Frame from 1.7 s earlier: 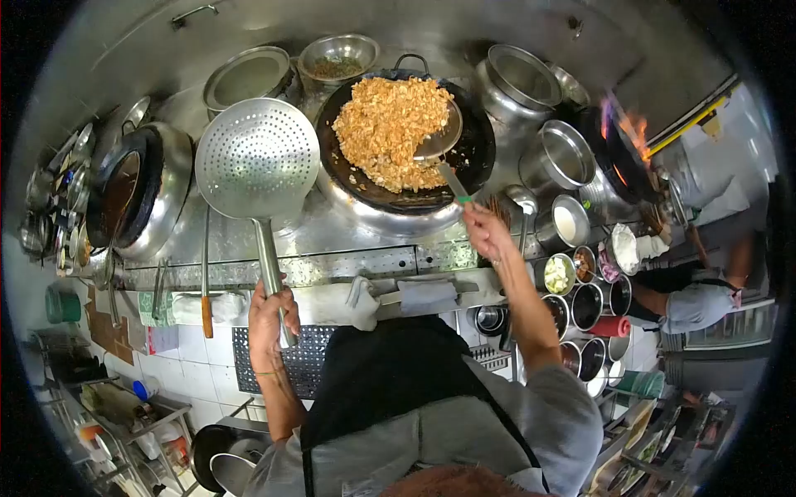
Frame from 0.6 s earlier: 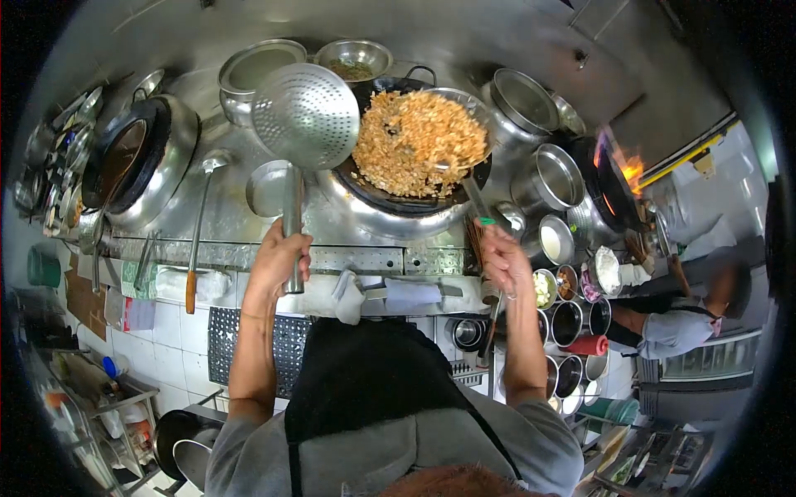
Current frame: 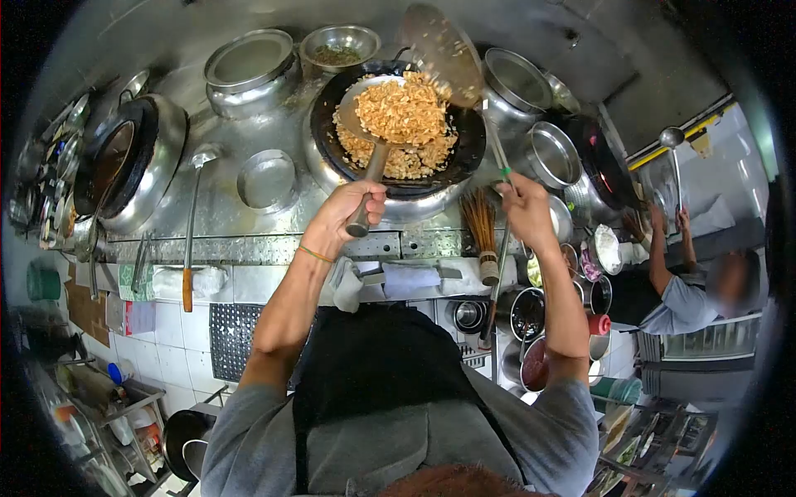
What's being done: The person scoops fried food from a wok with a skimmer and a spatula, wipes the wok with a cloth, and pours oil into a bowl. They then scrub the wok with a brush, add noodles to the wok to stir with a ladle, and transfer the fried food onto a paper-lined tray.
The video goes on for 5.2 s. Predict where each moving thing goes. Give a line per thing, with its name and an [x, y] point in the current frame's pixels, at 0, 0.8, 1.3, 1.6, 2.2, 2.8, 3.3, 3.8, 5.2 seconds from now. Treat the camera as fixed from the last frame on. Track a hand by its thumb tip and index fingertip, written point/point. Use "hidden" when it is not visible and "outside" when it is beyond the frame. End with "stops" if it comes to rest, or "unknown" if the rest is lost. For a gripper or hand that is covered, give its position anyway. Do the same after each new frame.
perforated steel skimmer: [388, 116] [372, 134] [378, 118] [387, 112] [370, 139] [372, 112] [361, 102] [353, 101] [334, 99]
mesh strainer with green-banded handle: [444, 56] [414, 78] [485, 50] [466, 58] [387, 84] [474, 82] [469, 106] [485, 119] [457, 102]
golden fried food pieces: [402, 112] [379, 125] [385, 113] [394, 108] [378, 125] [374, 107] [363, 96] [355, 97] [334, 96]
left hand: [380, 186]/[379, 187] [371, 194]/[375, 195] [355, 210]/[363, 206] [367, 201]/[373, 198] [359, 189]/[366, 189] [348, 202]/[351, 199] [333, 185]/[336, 182] [330, 182]/[332, 179] [326, 185]/[322, 183]
right hand: [507, 188]/[502, 188] [471, 224]/[466, 226] [497, 203]/[489, 200] [487, 201]/[481, 212] [448, 216]/[447, 229] [500, 196]/[501, 177] [486, 183]/[484, 176] [511, 212]/[509, 210] [476, 208]/[470, 200]

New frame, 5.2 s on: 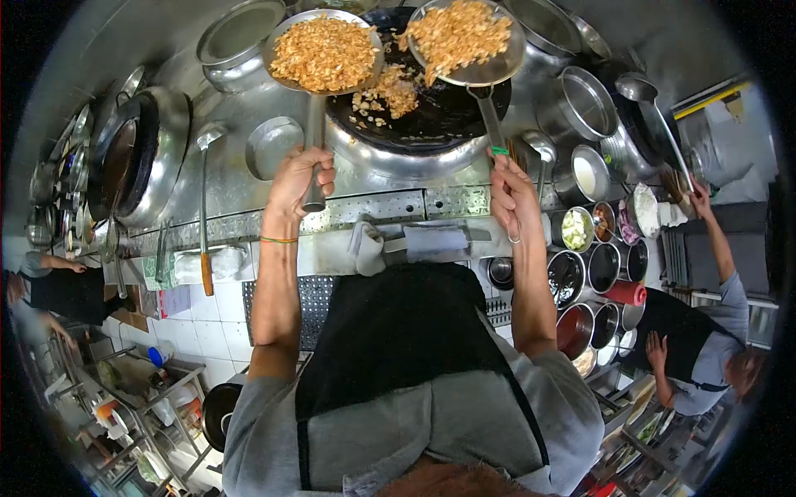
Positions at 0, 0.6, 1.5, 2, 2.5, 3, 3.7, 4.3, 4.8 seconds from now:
perforated steel skimmer: [323, 57] [389, 53] [371, 53] [366, 68] [357, 25] [351, 29] [343, 25] [342, 45] [398, 80]
mesh strainer with green-banded handle: [470, 45] [462, 12] [433, 2] [395, 26] [485, 71] [431, 64] [392, 78] [467, 34] [408, 50]
golden fried food pieces: [323, 53] [391, 44] [375, 48] [363, 60] [360, 20] [353, 24] [346, 21] [343, 41] [405, 50]
left hand: [328, 152]/[324, 150] [381, 141]/[385, 138] [364, 137]/[368, 136] [366, 133]/[370, 131] [336, 104]/[331, 105] [326, 106]/[325, 107] [322, 110]/[317, 113] [342, 128]/[338, 127] [407, 95]/[394, 99]
right hand: [502, 165]/[494, 157] [499, 144]/[496, 152] [509, 145]/[505, 128] [480, 179]/[473, 180] [508, 167]/[504, 157] [482, 134]/[473, 134] [480, 149]/[464, 145] [545, 161]/[533, 150] [476, 175]/[478, 144]

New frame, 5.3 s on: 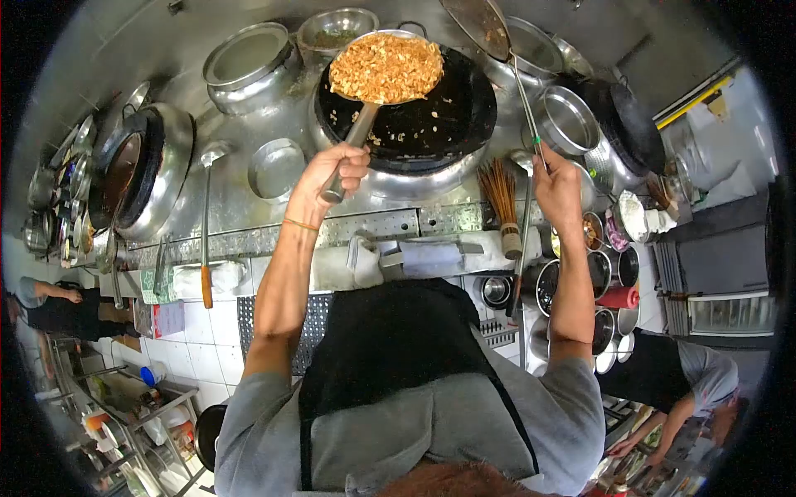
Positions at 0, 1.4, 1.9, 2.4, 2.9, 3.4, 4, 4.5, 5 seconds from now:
perforated steel skimmer: [383, 72] [334, 60] [320, 59] [319, 57] [345, 75] [327, 54] [326, 45] [327, 40] [316, 48]
mesh strainer with green-banded handle: [478, 26] [441, 112] [377, 105] [442, 30] [382, 32] [462, 49] [406, 65] [375, 80] [483, 65]
golden fried food pieces: [386, 67] [338, 57] [326, 55] [320, 52] [346, 70] [329, 51] [328, 44] [331, 38] [319, 45]
left hand: [358, 148]/[367, 148] [306, 113]/[315, 117] [296, 108]/[305, 111] [306, 139]/[305, 141] [333, 148]/[331, 151] [306, 118]/[305, 124] [295, 105]/[306, 108] [293, 92]/[308, 95] [284, 102]/[291, 105]
right hand: [538, 156]/[538, 138] [530, 181]/[518, 180] [476, 172]/[459, 171] [503, 146]/[491, 135] [474, 133]/[466, 129] [506, 139]/[501, 141] [467, 150]/[462, 146] [474, 166]/[464, 163] [534, 160]/[529, 153]

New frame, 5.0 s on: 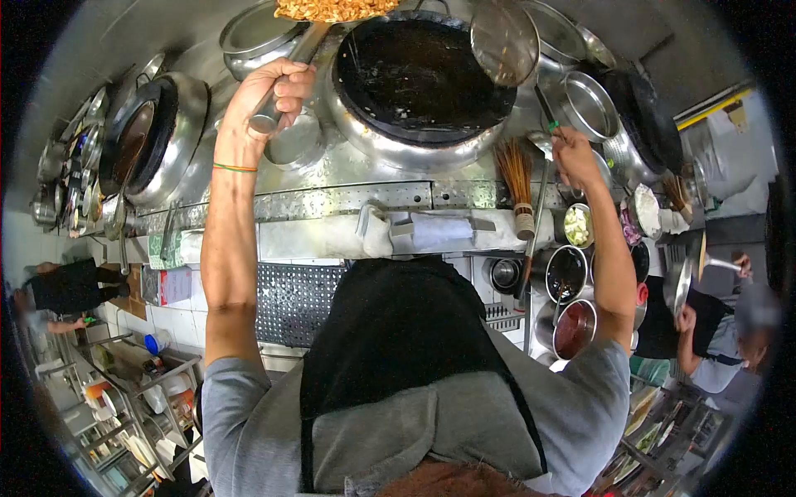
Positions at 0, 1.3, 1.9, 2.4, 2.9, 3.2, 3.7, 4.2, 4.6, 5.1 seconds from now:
perforated steel skimmer: [333, 11] [349, 28] [387, 48] [375, 57] [400, 50] [390, 52] [266, 96] [288, 128] stops
mesh strainer with green-banded handle: [504, 41] outside [411, 5] [417, 16] outside outside [499, 26] [425, 58] [378, 52] [490, 27]
golden fried food pieces: [336, 9] [350, 25] [390, 46] [370, 46] [402, 48] [393, 49] [267, 94] [289, 126] stops
left hand: [298, 63]/[306, 66] [326, 110]/[330, 109] [363, 125]/[368, 123] [362, 105]/[369, 108] [370, 135]/[376, 131] [358, 140]/[364, 135] [263, 189]/[265, 181] [278, 209]/[280, 204] [275, 217]/[280, 211] [262, 239]/[279, 239]
right hand: [552, 140]/[547, 133] [519, 109]/[509, 99] [488, 101]/[470, 87] [492, 137]/[478, 126] [508, 97]/[494, 87] [494, 86]/[479, 74] [551, 135]/[546, 132] [506, 127]/[501, 127] [476, 129]/[463, 127] [562, 118]/[559, 118]

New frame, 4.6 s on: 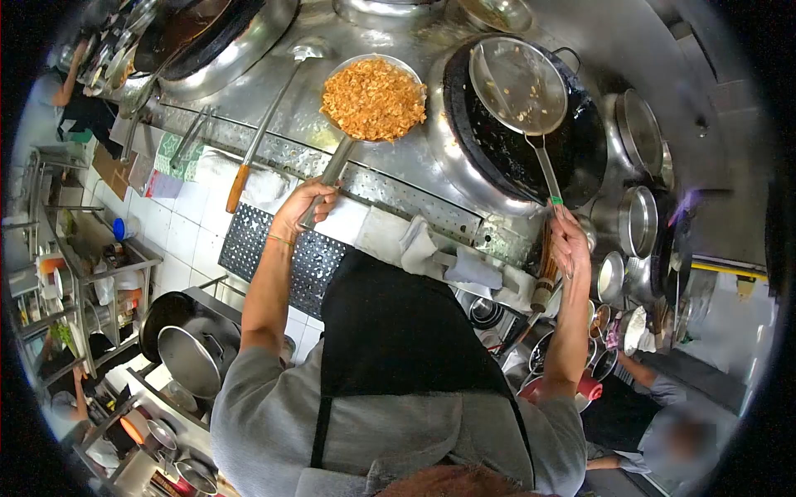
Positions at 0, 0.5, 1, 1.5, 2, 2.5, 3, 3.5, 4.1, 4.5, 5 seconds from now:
mesh strainer with green-banded handle: [519, 86] [614, 123] [543, 143] [508, 118] [518, 94] outside outside [612, 64] [554, 103] [523, 60] outside
left hand: [331, 189]/[338, 185] [303, 203]/[321, 210] [302, 239]/[313, 247] [298, 242]/[308, 245] [293, 248]/[299, 249] [276, 276]/[279, 274] [288, 301]/[291, 298] [284, 268]/[287, 266] [301, 260]/[305, 263] [300, 276]/[306, 279] [292, 311]/[294, 308]
right hand: [563, 213]/[552, 203] [624, 237]/[621, 234] [587, 262]/[583, 256] [564, 277]/[555, 264] [554, 243]/[547, 236] [649, 47]/[650, 40] [569, 65]/[567, 66] [634, 196]/[635, 182] [587, 212]/[584, 209] [576, 179]/[568, 167] [564, 28]/[567, 27]

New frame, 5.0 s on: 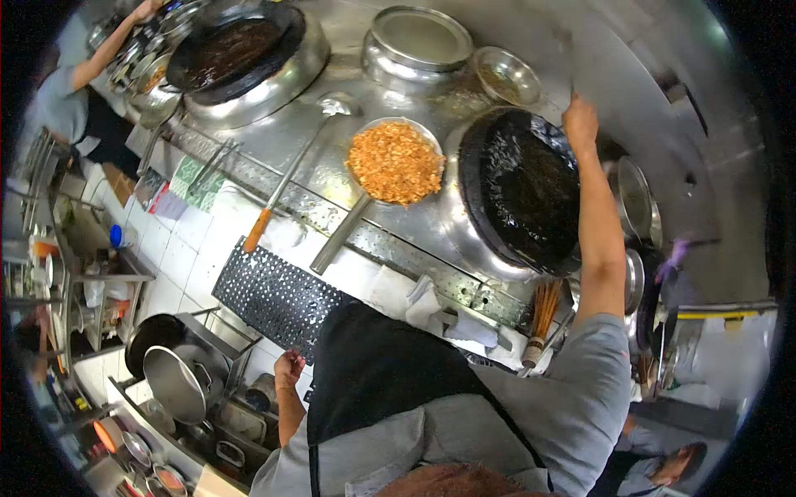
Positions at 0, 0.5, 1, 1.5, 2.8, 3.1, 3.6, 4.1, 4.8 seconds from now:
perforated steel skimmer: [393, 163] [393, 163] [393, 163] [393, 163] [393, 163] [395, 166] [406, 173] stops
mesh strainer with green-banded handle: [566, 37] [599, 97] [444, 78] [324, 90] [317, 110] [321, 109] [321, 109] [321, 109] hidden
folded white cloth: [423, 302] [423, 302] [423, 302] [423, 302] [423, 302] [423, 302] [423, 302] [432, 343] [476, 392]
left hand: [289, 353]/[291, 351] [220, 299]/[219, 295] [477, 276]/[484, 264] [280, 184]/[286, 195] [293, 207]/[293, 205] [354, 258]/[340, 241] [423, 307]/[401, 282] [438, 341]/[431, 320] [479, 373]/[486, 365]
right hand: [571, 109]/[574, 107] [595, 172]/[610, 164] [472, 277]/[502, 246] [355, 266]/[369, 240] [482, 321]/[483, 318] [498, 343]/[499, 339] [518, 361]/[520, 358] [464, 371]/[468, 341] [503, 403]/[490, 383]

